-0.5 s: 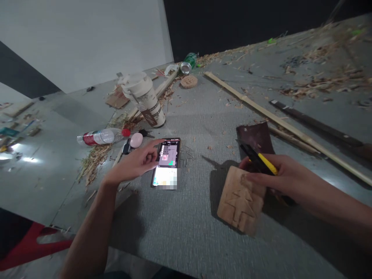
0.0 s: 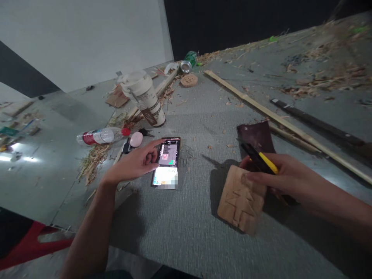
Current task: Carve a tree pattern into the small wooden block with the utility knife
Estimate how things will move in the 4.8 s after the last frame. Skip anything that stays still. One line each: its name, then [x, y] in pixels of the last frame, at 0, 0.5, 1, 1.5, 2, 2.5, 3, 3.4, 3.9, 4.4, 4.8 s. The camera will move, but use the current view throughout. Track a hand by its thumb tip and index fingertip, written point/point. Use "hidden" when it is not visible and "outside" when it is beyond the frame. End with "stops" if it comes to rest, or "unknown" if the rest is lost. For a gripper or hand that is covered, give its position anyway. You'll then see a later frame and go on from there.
left hand: [162, 164]/[167, 142] [173, 179]/[164, 137] [168, 174]/[165, 137] unknown

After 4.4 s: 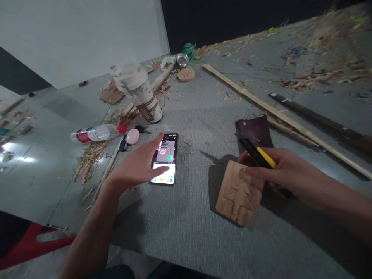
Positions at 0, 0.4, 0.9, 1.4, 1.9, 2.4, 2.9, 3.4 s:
left hand: [168, 166]/[163, 132] [160, 167]/[160, 132] [160, 169]/[162, 134] [158, 163]/[160, 134] [171, 170]/[162, 133] [158, 158]/[161, 133] stops

